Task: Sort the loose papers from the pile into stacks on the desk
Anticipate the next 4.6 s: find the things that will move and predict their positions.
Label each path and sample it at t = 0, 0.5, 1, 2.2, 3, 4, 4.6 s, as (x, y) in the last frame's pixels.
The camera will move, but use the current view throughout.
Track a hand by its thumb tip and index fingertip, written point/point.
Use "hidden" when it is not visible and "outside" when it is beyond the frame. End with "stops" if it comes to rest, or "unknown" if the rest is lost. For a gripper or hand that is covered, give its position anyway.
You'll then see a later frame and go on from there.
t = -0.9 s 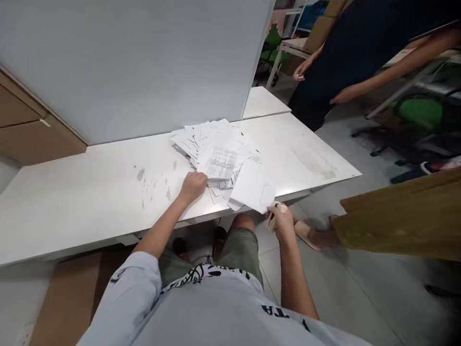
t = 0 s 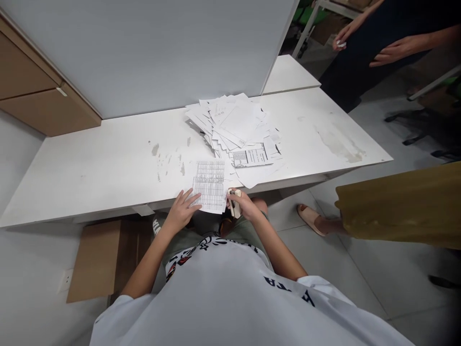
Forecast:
cream stapler: (235, 206) (222, 191) (221, 184) (138, 161) (138, 161) (149, 169) (152, 167)
sheets printed with a grid table: (210, 185) (200, 178) (191, 181) (188, 193) (182, 165) (189, 185) (181, 182)
left hand: (192, 208)/(202, 208) (184, 185)/(179, 172) (188, 201)/(187, 184) (162, 201)/(137, 193) (166, 174)/(161, 166) (146, 170)/(155, 164) (145, 165)/(150, 157)
right hand: (225, 197)/(228, 195) (214, 191)/(215, 186) (212, 167)/(217, 166) (200, 185)/(210, 174) (203, 161)/(206, 155) (207, 178)/(205, 175) (199, 174)/(198, 173)

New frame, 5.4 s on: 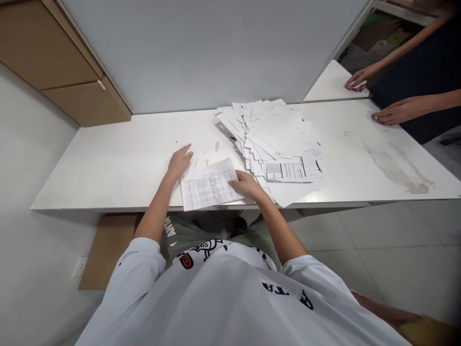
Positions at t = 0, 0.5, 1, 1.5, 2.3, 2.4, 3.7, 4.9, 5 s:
sheets printed with a grid table: (210, 186) (190, 123) (152, 135) (155, 136) (158, 132) stops
mostly blank white sheets: (277, 132) (277, 132) (277, 132) (277, 132) (286, 141) (286, 145) (291, 155) (293, 153) (295, 150)
left hand: (192, 153)/(193, 146) (163, 161)/(161, 155) (161, 162)/(159, 154) (162, 161)/(159, 155) (165, 158)/(162, 152) (166, 158)/(163, 152) (171, 159)/(166, 155) stops
right hand: (231, 183)/(229, 180) (210, 125)/(208, 121) (171, 133)/(170, 130) (177, 126)/(179, 123) (292, 152)/(286, 156) (290, 156)/(286, 159) (281, 171)/(280, 166) (289, 170)/(281, 169) (290, 167)/(284, 164)

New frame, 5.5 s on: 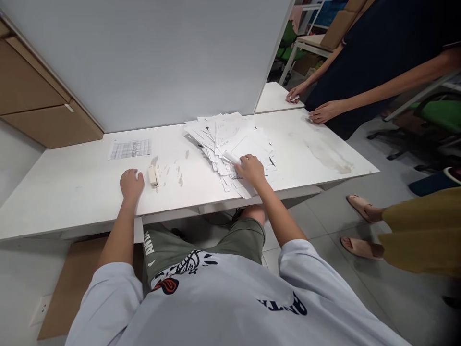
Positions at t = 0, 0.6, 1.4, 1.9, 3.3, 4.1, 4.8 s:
mostly blank white sheets: (243, 150) (199, 163) (181, 174) (173, 206) (178, 192) (162, 144) (124, 148)
left hand: (141, 174)/(140, 171) (193, 174)/(192, 171) (161, 185)/(160, 182) (144, 214)/(131, 200) (158, 167)/(159, 160) (133, 176)/(131, 171) (131, 178)/(128, 172)
right hand: (237, 164)/(239, 164) (197, 188)/(196, 179) (203, 174)/(202, 172) (194, 198)/(193, 195) (199, 188)/(197, 185) (179, 146)/(177, 140) (144, 148)/(146, 139)

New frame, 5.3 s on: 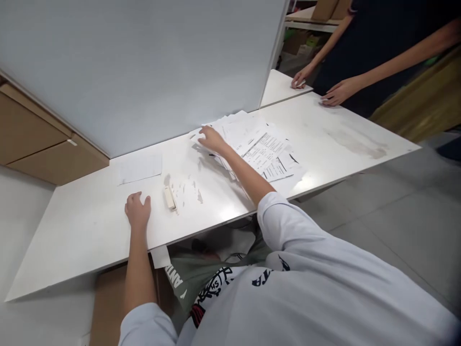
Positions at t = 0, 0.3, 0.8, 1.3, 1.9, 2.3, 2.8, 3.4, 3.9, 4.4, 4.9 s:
form sheets with dense black print: (261, 151) (261, 151) (271, 150) (274, 152) (261, 166) (228, 183) (223, 204) (218, 202) (212, 194) (198, 230) (205, 216)
left hand: (148, 197)/(142, 193) (148, 196)/(142, 191) (149, 197)/(142, 192) (149, 197)/(141, 193) (173, 191)/(163, 180) (202, 184)/(190, 170) (200, 205)/(191, 194) (195, 206)/(188, 201) (188, 203)/(185, 196) (171, 238)/(160, 226) (173, 185)/(171, 181)
right hand: (196, 142)/(197, 134) (233, 152)/(242, 137) (256, 160)/(254, 157) (253, 161)/(254, 155) (264, 163)/(263, 169) (247, 179)/(246, 180) (244, 192)/(241, 181) (240, 191)/(238, 184) (239, 187)/(239, 191) (223, 219)/(223, 216) (227, 208)/(227, 204)

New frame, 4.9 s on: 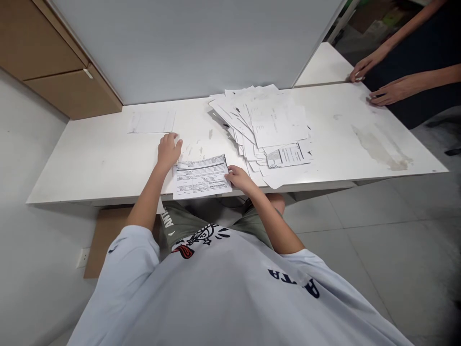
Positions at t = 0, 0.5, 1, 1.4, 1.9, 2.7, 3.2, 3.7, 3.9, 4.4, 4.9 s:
form sheets with dense black print: (202, 178) (202, 177) (208, 179) (184, 121) (147, 123) (148, 121) (150, 123) (150, 123) (153, 119) stops
white sheets with faint print: (278, 121) (278, 121) (278, 121) (278, 121) (278, 121) (278, 121) (278, 121) (278, 121) (278, 121) (275, 121) (270, 139)
left hand: (179, 142)/(177, 139) (182, 145)/(185, 141) (174, 135)/(171, 130) (127, 132)/(121, 126) (138, 142)/(131, 128) (138, 138)/(134, 130) (129, 142)/(133, 130) (129, 145)/(133, 130) (130, 143)/(133, 129) (130, 140)/(128, 127) unknown
right hand: (224, 177)/(225, 174) (226, 176)/(225, 175) (231, 177)/(231, 175) (208, 127)/(210, 121) (165, 127)/(169, 115) (168, 133)/(169, 124) (171, 133)/(170, 122) (174, 132)/(172, 129) (176, 126)/(175, 122) (261, 145)/(273, 136) (288, 146)/(279, 144)

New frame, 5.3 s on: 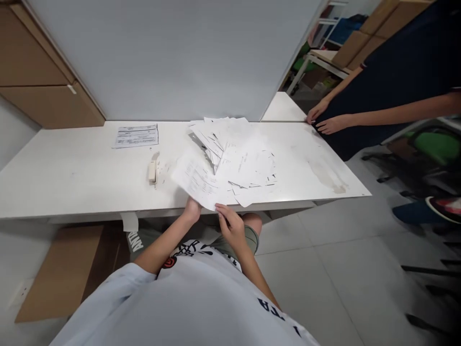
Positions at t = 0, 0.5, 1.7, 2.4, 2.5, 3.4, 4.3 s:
form sheets with dense black print: (135, 136) (135, 136) (135, 136) (135, 136) (135, 136) (133, 140) (125, 152)
white sheets with faint print: (200, 179) (198, 186) (190, 188) (180, 188) (180, 187) (191, 193) (194, 194)
left hand: (198, 182)/(206, 181) (197, 196)/(192, 188) (190, 199)/(191, 202) (190, 209)/(191, 210) (182, 211)/(182, 210) (148, 131)/(147, 131) (162, 196)/(163, 196)
right hand: (221, 214)/(212, 206) (233, 188)/(230, 178) (200, 205)/(198, 195) (191, 220)/(191, 194) (189, 220)/(188, 195) (204, 209)/(199, 192) (206, 207)/(198, 201)

